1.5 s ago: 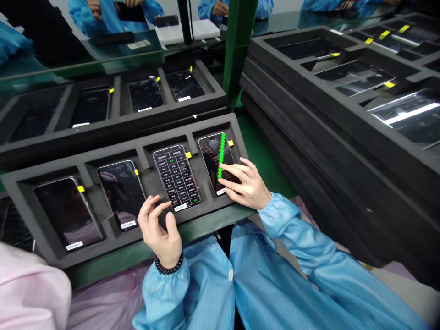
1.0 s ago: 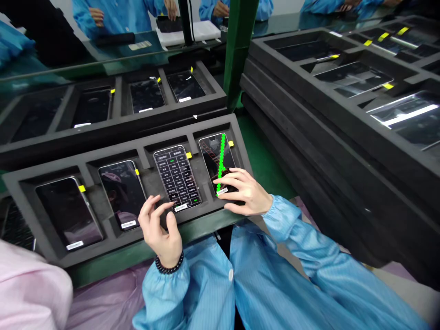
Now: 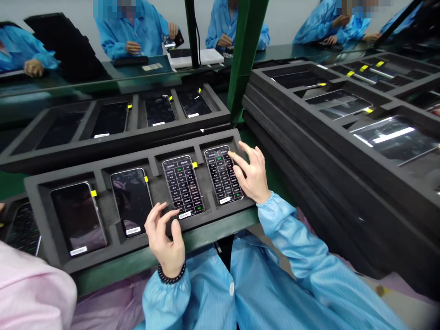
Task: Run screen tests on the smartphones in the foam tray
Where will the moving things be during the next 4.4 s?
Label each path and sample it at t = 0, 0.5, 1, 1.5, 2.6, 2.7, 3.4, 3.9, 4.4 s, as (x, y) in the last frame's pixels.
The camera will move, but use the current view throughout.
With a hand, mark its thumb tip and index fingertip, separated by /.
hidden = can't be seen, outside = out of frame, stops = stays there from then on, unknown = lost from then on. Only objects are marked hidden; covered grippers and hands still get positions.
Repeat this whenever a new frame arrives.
left hand: (175, 219)/(178, 212) (185, 184)/(184, 165) (163, 220)/(164, 198) (183, 238)/(178, 215) (179, 245)/(173, 221) (178, 245)/(172, 221) (184, 204)/(167, 184) (169, 187)/(163, 174) (182, 194)/(180, 184)
right hand: (235, 164)/(227, 154) (240, 166)/(238, 150) (238, 178)/(237, 158) (230, 212)/(222, 197) (232, 209)/(224, 197) (232, 209)/(224, 198) (233, 210)/(224, 198) (240, 206)/(239, 189) (247, 207)/(243, 190)

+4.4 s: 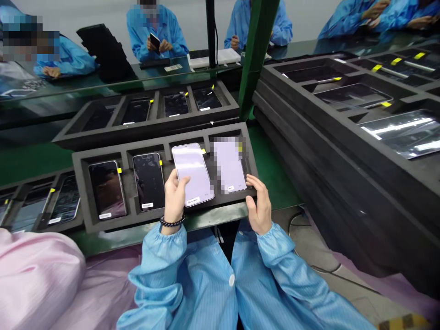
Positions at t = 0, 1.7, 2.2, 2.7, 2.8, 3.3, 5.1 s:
smartphone with yellow tab: (192, 174) (225, 229) (236, 238) (236, 238) (237, 238) (214, 222) (187, 177)
smartphone with yellow tab: (230, 166) (230, 166) (230, 166) (230, 166) (230, 166) (230, 166) (227, 217)
left hand: (191, 177)/(189, 170) (212, 234)/(213, 218) unknown
right hand: (249, 195)/(247, 180) (233, 254)/(241, 255) (243, 191)/(219, 199) (246, 190)/(220, 195) (245, 189)/(221, 195) (256, 180)/(247, 186) (265, 176)/(257, 181)

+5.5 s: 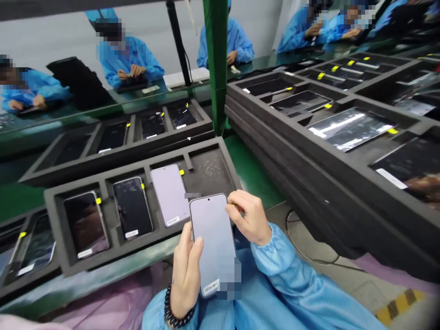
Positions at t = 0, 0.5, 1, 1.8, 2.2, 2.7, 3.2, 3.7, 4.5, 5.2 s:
smartphone with yellow tab: (214, 245) (203, 254) (202, 262) (213, 244) (215, 250) (217, 249) (217, 244) (217, 240) (214, 178) (213, 177)
left hand: (198, 234)/(193, 217) (187, 242)/(190, 227) (181, 258)/(188, 234) (206, 236)/(208, 222) (199, 233)/(206, 222) (198, 233)/(207, 219) (200, 231)/(207, 216) (202, 231)/(204, 216) (205, 176)/(203, 170) (169, 227)/(162, 206)
right hand: (224, 202)/(234, 216) (218, 290)/(229, 277) unknown

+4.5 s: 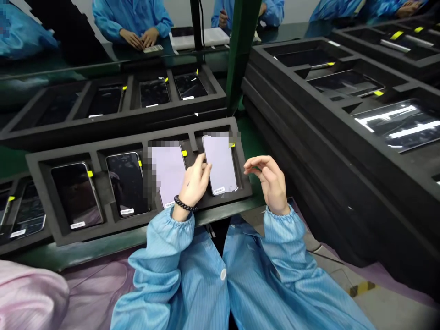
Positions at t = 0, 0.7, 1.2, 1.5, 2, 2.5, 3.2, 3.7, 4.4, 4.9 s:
left hand: (211, 160)/(210, 154) (169, 210)/(162, 188) (178, 219)/(176, 198) (179, 219)/(176, 198) (176, 222)/(171, 199) (176, 222)/(174, 200) (174, 222)/(174, 201) (170, 221)/(168, 197) (186, 195)/(180, 171) (107, 199)/(87, 178)
right hand: (260, 166)/(249, 164) (232, 193)/(225, 180) (223, 200)/(216, 188) (223, 200)/(215, 188) (224, 200)/(216, 186) (225, 200)/(218, 184) (226, 199)/(216, 187) (237, 184)/(231, 167) (236, 172)/(229, 160) (240, 171)/(243, 151)

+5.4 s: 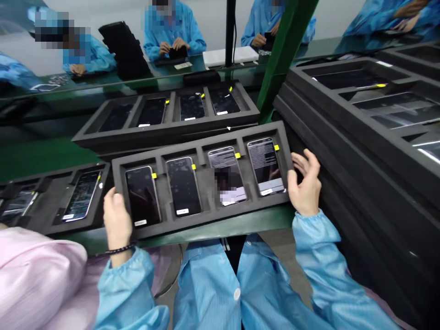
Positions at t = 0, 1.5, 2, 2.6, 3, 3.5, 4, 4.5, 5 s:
black four-slot foam tray: (203, 181) (217, 179) stops
right hand: (284, 174)/(300, 153) (207, 208)/(196, 198) (206, 207)/(198, 199) (202, 205)/(192, 200) (200, 194)/(193, 176) (200, 190)/(203, 201) (193, 178)/(188, 169) (197, 174)/(193, 175) (182, 175)/(177, 163)

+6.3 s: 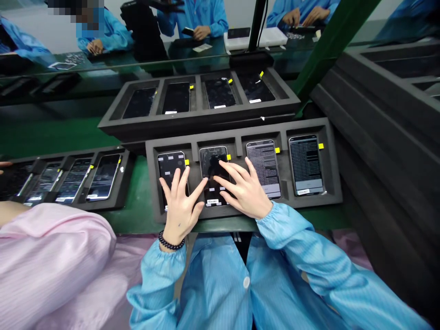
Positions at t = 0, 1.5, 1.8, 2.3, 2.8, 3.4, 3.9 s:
left hand: (203, 202)/(206, 179) (151, 217)/(163, 187) (151, 181)/(155, 161) (141, 185)/(147, 165) (160, 188)/(165, 171) (154, 206)/(161, 186) (157, 224)/(167, 202)
right hand: (222, 190)/(216, 178) (234, 199)/(228, 200) (199, 181)/(195, 173) (163, 171)/(158, 159) (180, 169)/(177, 159) (184, 190)/(178, 184) (185, 206)/(183, 200)

